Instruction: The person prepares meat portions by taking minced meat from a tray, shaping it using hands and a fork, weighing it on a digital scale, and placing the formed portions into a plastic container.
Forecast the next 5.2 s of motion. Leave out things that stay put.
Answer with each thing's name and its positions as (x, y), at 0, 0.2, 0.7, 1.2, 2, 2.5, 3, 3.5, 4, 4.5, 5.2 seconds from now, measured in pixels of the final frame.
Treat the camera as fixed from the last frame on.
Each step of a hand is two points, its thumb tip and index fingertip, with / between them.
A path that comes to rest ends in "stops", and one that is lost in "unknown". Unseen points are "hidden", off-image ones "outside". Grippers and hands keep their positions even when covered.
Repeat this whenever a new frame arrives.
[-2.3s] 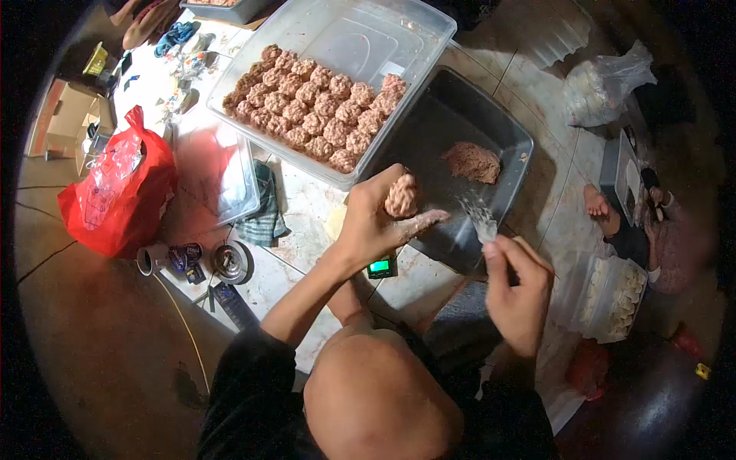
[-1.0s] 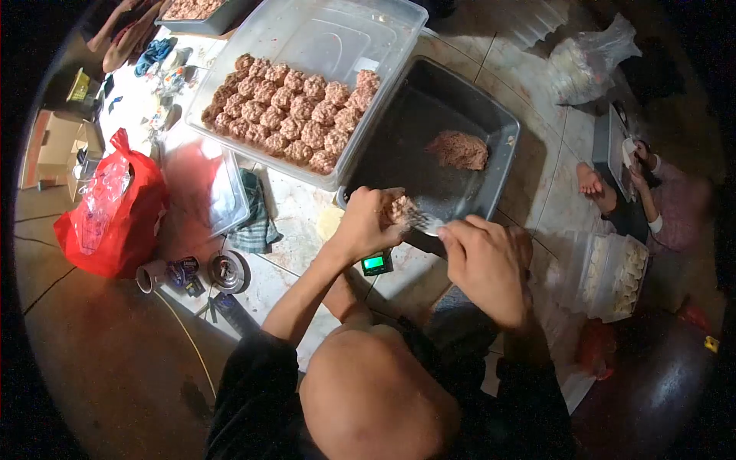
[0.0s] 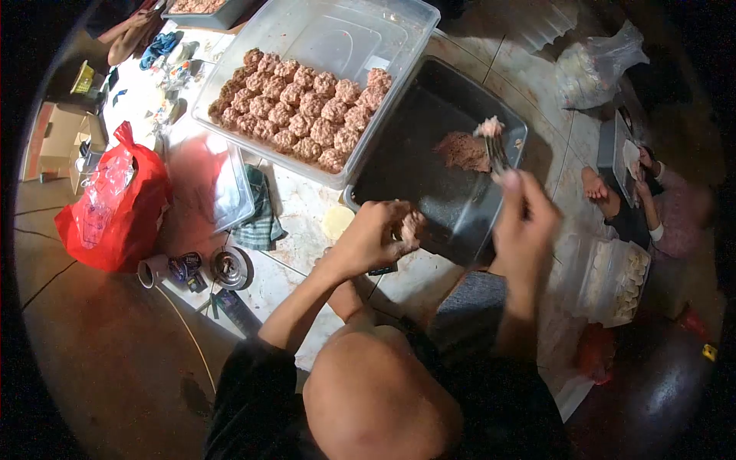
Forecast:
metal fork with blue handle: (501, 170) (465, 200) (438, 226) (435, 231) (428, 209) (428, 209) (428, 209) (428, 209) (424, 203) (423, 190) (388, 189)
minced meat dumpling in wrapper: (409, 228) (368, 203) (397, 210) (411, 216) (355, 224) (438, 165) (410, 102) (391, 65) stops
minced meat dumpling in wrapper: hidden hidden hidden hidden hidden hidden hidden (317, 219) (393, 225) (366, 214) (367, 215)
left hand: (419, 245)/(414, 220) (405, 231)/(385, 216) (403, 230)/(396, 200) (413, 218)/(408, 197) (399, 220)/(383, 224) (373, 232)/(359, 192) (354, 239)/(349, 223) (318, 221)/(317, 219) (395, 208)/(403, 200) (370, 197)/(379, 194) (368, 197)/(379, 195)
right hand: (507, 180)/(501, 180) (475, 209)/(475, 213) (451, 236)/(460, 239) (449, 240)/(450, 238) (454, 199)/(456, 184) (426, 180)/(416, 148) (336, 56)/(384, 65) (444, 132)/(454, 124) (423, 208)/(427, 203) (432, 193)/(435, 187) (389, 169)/(390, 170)

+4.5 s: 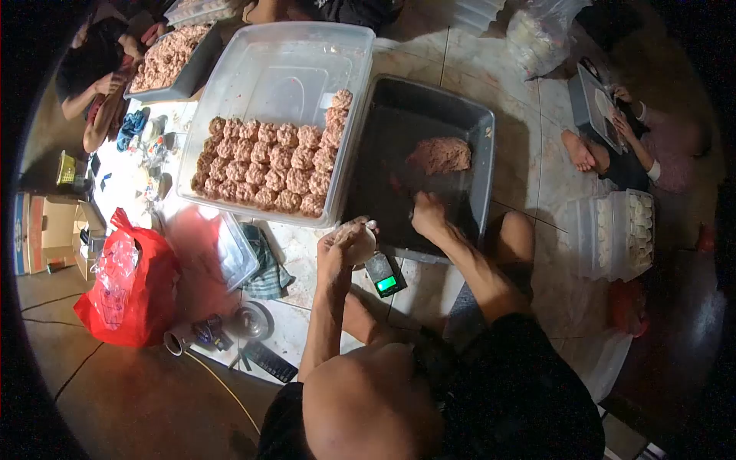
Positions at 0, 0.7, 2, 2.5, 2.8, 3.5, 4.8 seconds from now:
metal fork with blue handle: (411, 204) (378, 212) (397, 194) (415, 239) (451, 166) (407, 219) (440, 229)
minced meat dumpling in wrapper: (359, 244) (360, 245) (346, 234) (382, 227) (368, 223) (384, 211) (403, 222)
left hand: (358, 228)/(366, 222) (356, 229)/(366, 223) (319, 226)/(349, 210) (351, 213)/(387, 208) (347, 214)/(365, 203) (354, 200)/(393, 193) (404, 237)/(388, 199)
right hand: (419, 205)/(421, 198) (373, 193)/(374, 194) (398, 199)/(399, 203) (430, 241)/(431, 243) (446, 176)/(448, 175) (411, 234)/(412, 231) (442, 230)/(435, 223)

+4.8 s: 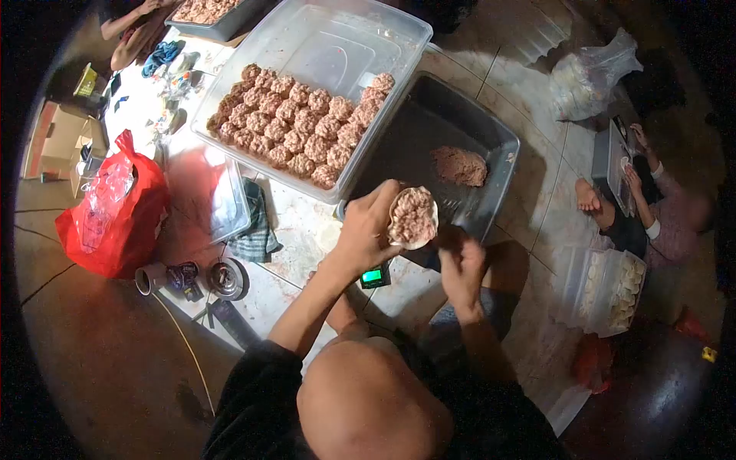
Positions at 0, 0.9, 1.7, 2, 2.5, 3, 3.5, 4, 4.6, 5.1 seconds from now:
metal fork with blue handle: (443, 236) (448, 267) (444, 269) (451, 256) (451, 238) (420, 239) (419, 242) (447, 214) (431, 226) (431, 226)
minced meat dumpling in wrapper: (412, 217) (400, 236) (395, 214) (382, 209) (387, 215) (399, 222) (400, 215) (377, 242) (408, 217) (374, 44)
left hand: (409, 233)/(404, 191) (431, 250)/(410, 233) (434, 235)/(407, 218) (404, 217)/(381, 212) (420, 229)/(392, 224) (401, 239)/(393, 225) (397, 223)/(391, 203) (403, 241)/(382, 229) (440, 251)/(412, 199) (330, 240)/(324, 231)
right hand: (445, 237)/(440, 228) (437, 265)/(433, 259) (434, 264)/(429, 260) (456, 262)/(462, 263) (470, 219)/(469, 220) (433, 248)/(440, 251) (434, 257)/(436, 255) (451, 219)/(454, 224) (417, 259)/(435, 192) (326, 53)/(364, 46)

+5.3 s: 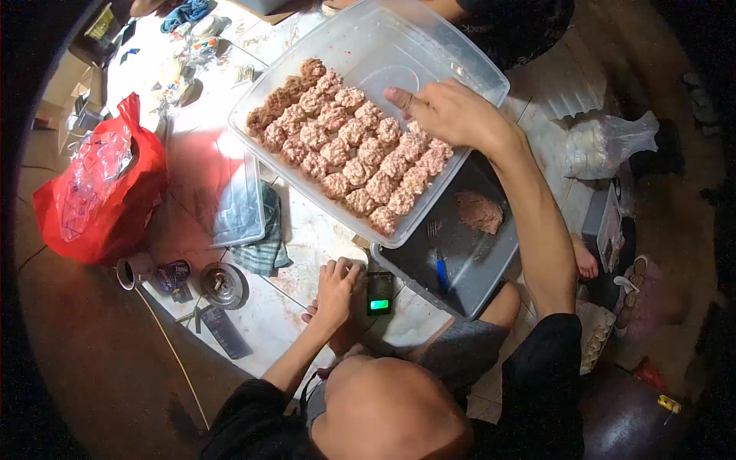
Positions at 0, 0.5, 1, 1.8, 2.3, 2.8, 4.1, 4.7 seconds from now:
metal fork with blue handle: (438, 258) (438, 258) (483, 224) (453, 234) (461, 281) (464, 280) (449, 257) (493, 279)
minced meat dumpling in wrapper: (455, 104) (424, 129) stops
minced meat dumpling in wrapper: hidden (347, 262) (402, 270) (397, 267) (437, 245) (434, 252) (405, 247) (425, 258)
left hand: (357, 282)/(358, 266) (343, 268)/(345, 268) (404, 251)/(410, 251) (392, 249)/(400, 249) (429, 217)/(452, 228) (406, 221)/(445, 235) (393, 227)/(411, 223) (402, 235)/(436, 232)
right hand: (386, 94)/(427, 115) (459, 239)/(472, 238) (481, 239)/(481, 239) (456, 246)/(456, 243) (476, 298)/(470, 301) (479, 303)/(475, 299) (466, 269)/(462, 268) (488, 285)/(487, 281)

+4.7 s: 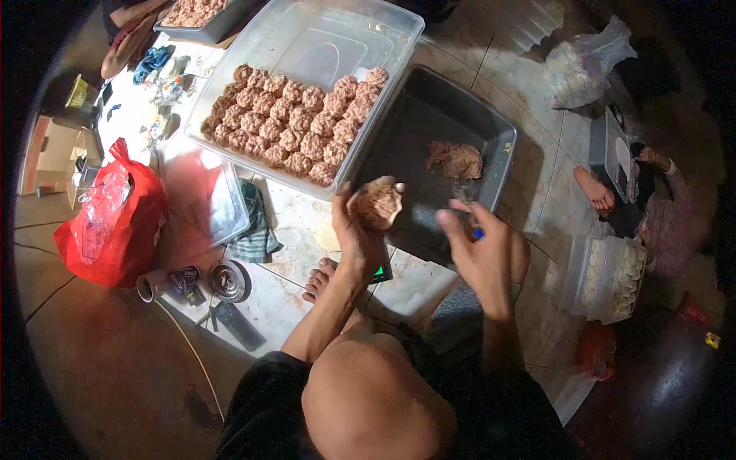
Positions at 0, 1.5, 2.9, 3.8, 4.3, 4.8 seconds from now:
metal fork with blue handle: (470, 215) (441, 241) (483, 172) (439, 224) (417, 214) (417, 214)
minced meat dumpling in wrapper: (378, 204) (399, 221) (393, 214) (386, 219) (392, 203) (345, 67)
left hand: (345, 184)/(387, 177) (422, 238)/(410, 224) (412, 232)/(391, 224) (404, 225)/(387, 217) (422, 234)/(387, 163) (337, 245)/(328, 235)
right hand: (443, 213)/(451, 212) (458, 250)/(453, 247) (491, 184)/(486, 185) (457, 228)/(458, 230) (396, 217)/(385, 173) (308, 50)/(356, 63)

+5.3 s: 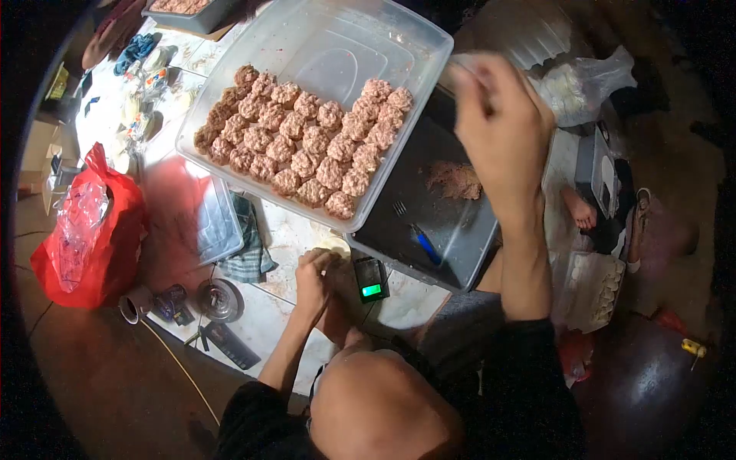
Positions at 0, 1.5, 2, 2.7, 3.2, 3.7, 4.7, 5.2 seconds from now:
metal fork with blue handle: (417, 233) (415, 241) (442, 251) (433, 190) (437, 243) (439, 254) (453, 256) (473, 270)
minced meat dumpling in wrapper: (332, 250) (411, 224) (397, 232) (392, 241) (395, 225) (394, 230) (432, 254) (432, 250)
left hand: (333, 268)/(335, 257) (370, 201)/(411, 196) (355, 212)/(402, 209) (372, 227)/(390, 217) (372, 207)/(393, 198) (356, 217)/(396, 205) (445, 257)/(435, 245) (462, 272)/(445, 233)
right hand: (446, 87)/(458, 81) (430, 252)/(429, 252) (458, 262)/(456, 262) (425, 197)/(432, 191) (457, 261)/(454, 267) (455, 268)/(456, 269) (457, 264)/(452, 255) (494, 286)/(490, 275)

